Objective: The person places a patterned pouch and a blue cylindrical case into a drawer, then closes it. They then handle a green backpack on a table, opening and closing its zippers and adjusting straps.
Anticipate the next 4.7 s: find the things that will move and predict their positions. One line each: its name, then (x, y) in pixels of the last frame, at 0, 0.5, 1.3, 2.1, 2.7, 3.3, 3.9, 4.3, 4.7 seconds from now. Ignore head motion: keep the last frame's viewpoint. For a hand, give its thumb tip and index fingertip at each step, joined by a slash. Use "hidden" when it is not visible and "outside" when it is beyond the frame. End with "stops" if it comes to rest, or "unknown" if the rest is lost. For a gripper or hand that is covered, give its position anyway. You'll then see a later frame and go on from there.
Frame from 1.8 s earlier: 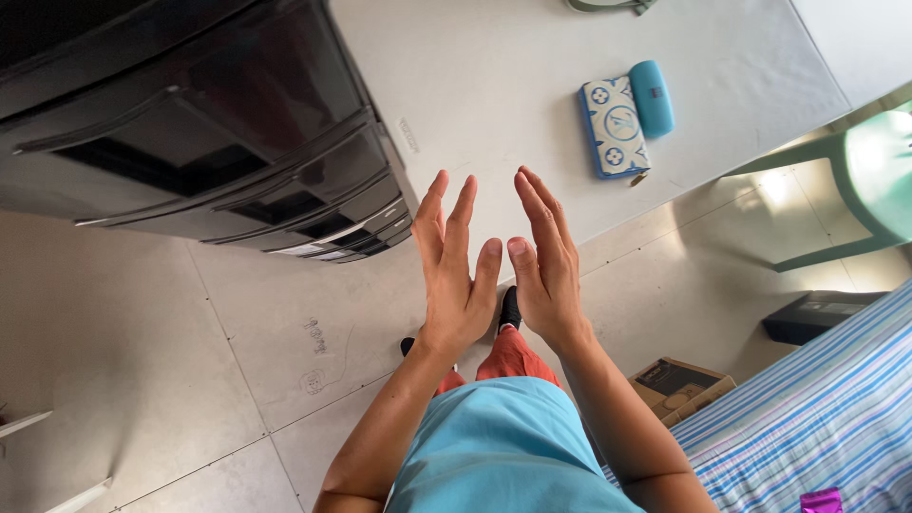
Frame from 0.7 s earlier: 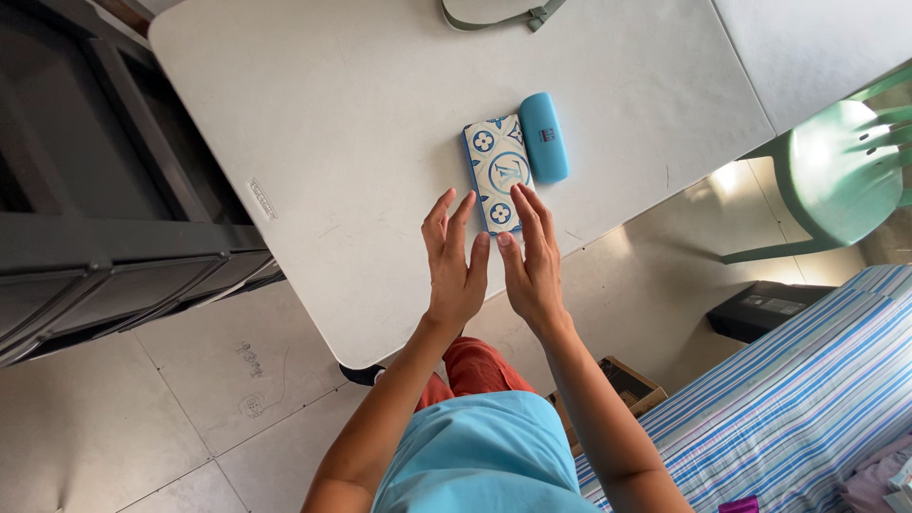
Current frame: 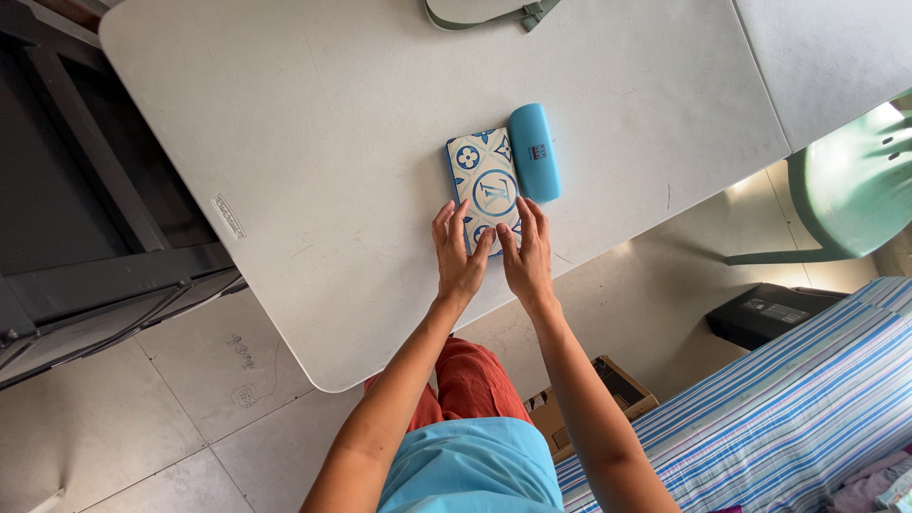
white and blue patterned pouch: (487, 190) (490, 191) (490, 213) (429, 234) (356, 331) (270, 437) (194, 488) (187, 480) (166, 469)
left hand: (490, 229)/(466, 199) (496, 221)/(457, 200) (498, 220)/(459, 215) (447, 246)/(403, 246) (379, 349)/(344, 346) (293, 449)/(278, 438) (224, 482)/(220, 467) (185, 492)/(219, 436) (157, 483)/(190, 424)
right hand: (502, 224)/(520, 199) (504, 217)/(520, 199) (494, 218)/(515, 200) (442, 250)/(467, 200) (372, 359)/(392, 280) (287, 465)/(297, 369) outside/(209, 428) (195, 505)/(184, 426) (171, 480)/(167, 421)

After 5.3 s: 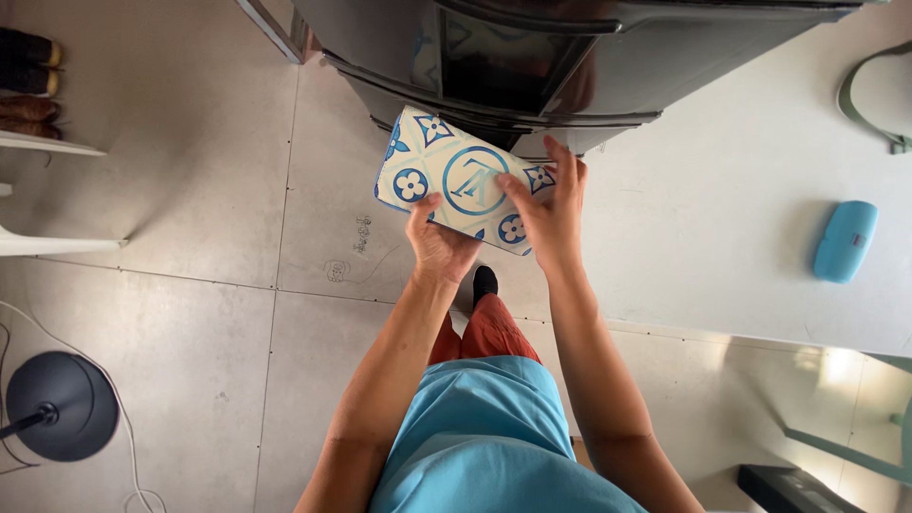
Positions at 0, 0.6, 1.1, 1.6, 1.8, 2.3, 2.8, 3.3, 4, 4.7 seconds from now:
white and blue patterned pouch: (466, 180) (448, 169) (430, 191) (432, 180) (435, 178) (432, 202) (429, 241) (433, 278) (441, 312) (433, 327)
black plastic drawer with calendar lining: (492, 125) (492, 125) (492, 125) (490, 131) (491, 131) (484, 132) (476, 144) (487, 153) (503, 172) (459, 155)
left hand: (440, 198)/(460, 167) (406, 188)/(436, 152) (379, 192)/(414, 172) (383, 170)/(429, 133) (385, 167)/(433, 133) (382, 188)/(434, 149) (381, 219)/(428, 191) (384, 261)/(434, 235) (398, 298)/(447, 271) (386, 315)/(434, 267)
right hand: (499, 179)/(545, 139) (515, 166)/(514, 148) (513, 160)/(492, 146) (522, 157)/(501, 138) (520, 163)/(501, 138) (515, 180)/(494, 164) (500, 219)/(485, 199) (505, 260)/(491, 240) (511, 294)/(500, 281) (499, 305)/(485, 289)

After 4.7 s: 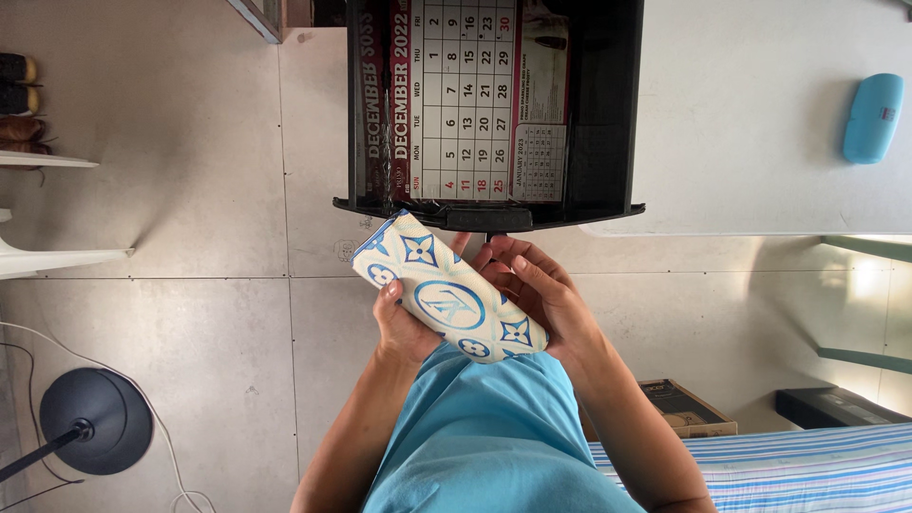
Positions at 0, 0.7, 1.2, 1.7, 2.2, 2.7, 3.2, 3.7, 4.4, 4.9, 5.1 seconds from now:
white and blue patterned pouch: (449, 292) (453, 248) (469, 184) (466, 134) (467, 102) (477, 103) (482, 104) (482, 108) (475, 113) stops
left hand: (398, 287)/(439, 232) (385, 233)/(447, 206) (422, 155)/(455, 155) (415, 97)/(459, 94) (427, 54)/(456, 76) (457, 57)/(484, 78) (464, 60)/(482, 86) (484, 77)/(439, 96) stops
right hand: (513, 257)/(495, 245) (535, 241)/(493, 229) (528, 187)/(495, 173) (519, 131)/(493, 126) (513, 92)/(496, 100) (504, 79)/(485, 97) (493, 80)/(488, 104) (486, 86)/(503, 111) (473, 93)/(507, 111) stops

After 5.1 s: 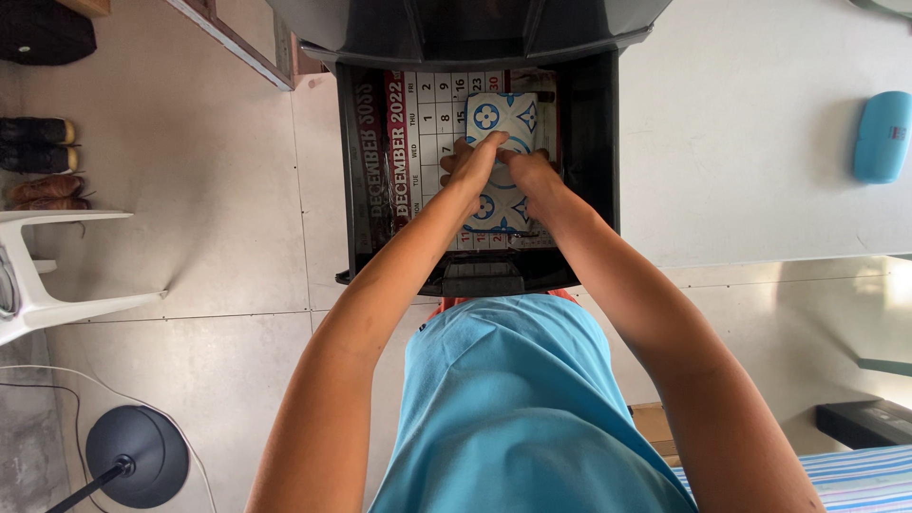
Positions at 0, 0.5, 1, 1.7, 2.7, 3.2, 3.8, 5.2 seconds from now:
white and blue patterned pouch: (500, 161) (477, 152) (431, 159) (431, 157) (445, 146) stops
left hand: (508, 135)/(460, 142) (480, 127)/(439, 133) (430, 130)/(396, 141) (434, 141)/(395, 142) (436, 158)/(417, 137) (473, 254)/(469, 193) (542, 316)/(540, 242) outside
right hand: (497, 150)/(529, 162) (471, 143)/(512, 146) (419, 151)/(469, 151) (425, 157)/(471, 152) (457, 172)/(481, 143) (543, 265)/(556, 207) (642, 349)/(654, 276) outside

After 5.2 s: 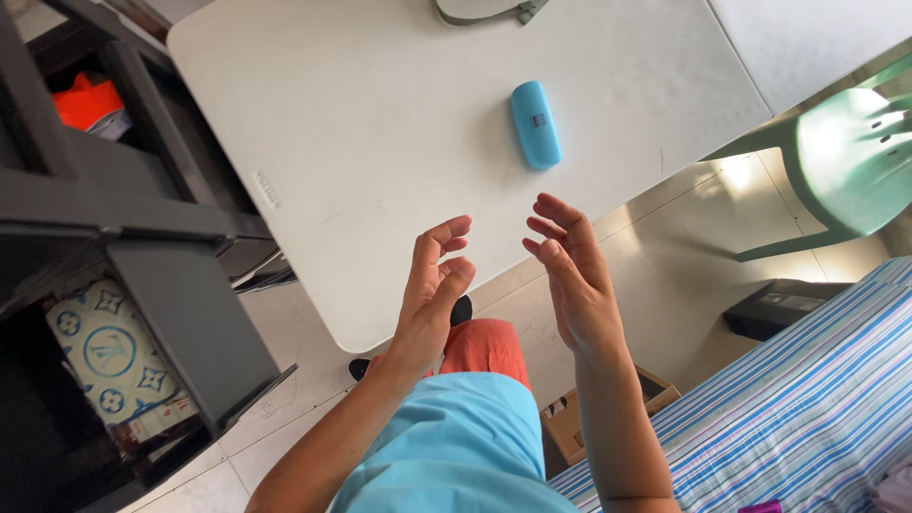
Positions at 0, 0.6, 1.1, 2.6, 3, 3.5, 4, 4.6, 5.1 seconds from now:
blue glasses case: (536, 125) (536, 125) (536, 125) (520, 126) (512, 115) (492, 119) (434, 177) (366, 280) (275, 366)
left hand: (468, 260)/(466, 222) (503, 153)/(491, 124) (525, 137)/(509, 125) (525, 113)/(498, 107) (518, 113)/(485, 102) (496, 127)/(458, 105) (445, 198)/(395, 165) (397, 323)/(321, 281) (307, 419)/(227, 377)
right hand: (546, 239)/(542, 198) (566, 133)/(560, 115) (553, 115)/(558, 114) (529, 117)/(532, 119) (522, 109)/(524, 106) (505, 120)/(504, 102) (451, 189)/(446, 153) (388, 311)/(375, 252) (301, 407)/(289, 328)

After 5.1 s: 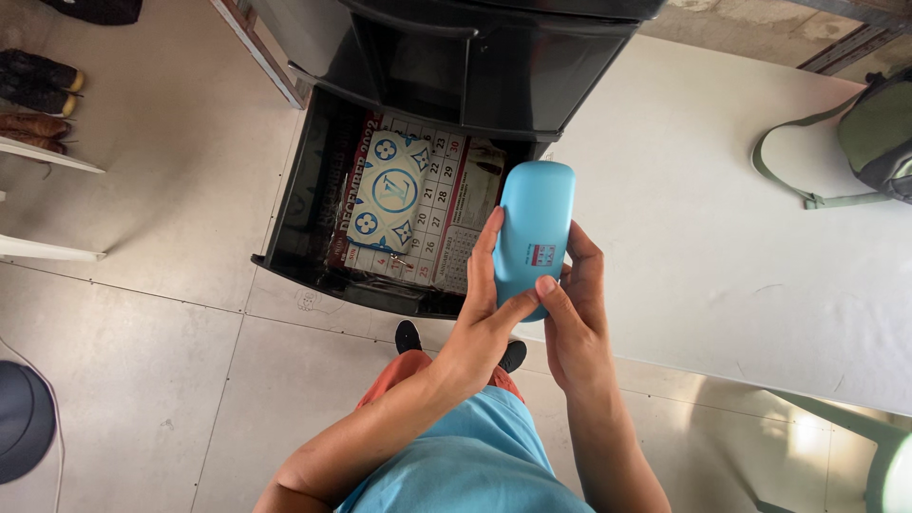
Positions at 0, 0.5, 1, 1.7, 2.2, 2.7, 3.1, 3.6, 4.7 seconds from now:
blue glasses case: (532, 238) (439, 211) (420, 203) (423, 190) (431, 194) (433, 200) (433, 199) (432, 199) (376, 185)
left hand: (536, 291)/(496, 214) (436, 261)/(404, 185) (390, 194)/(405, 171) (387, 140)/(413, 166) (413, 149)/(428, 175) (421, 156)/(427, 176) (425, 159)/(426, 180) (424, 159)/(427, 179) (303, 209)/(357, 187)
right hand: (544, 279)/(561, 223) (444, 246)/(478, 201) (439, 209)/(453, 191) (447, 167)/(452, 182) (456, 168)/(438, 179) (450, 169)/(437, 186) (444, 171)/(426, 185) (439, 169)/(457, 190) (433, 241)/(444, 207)

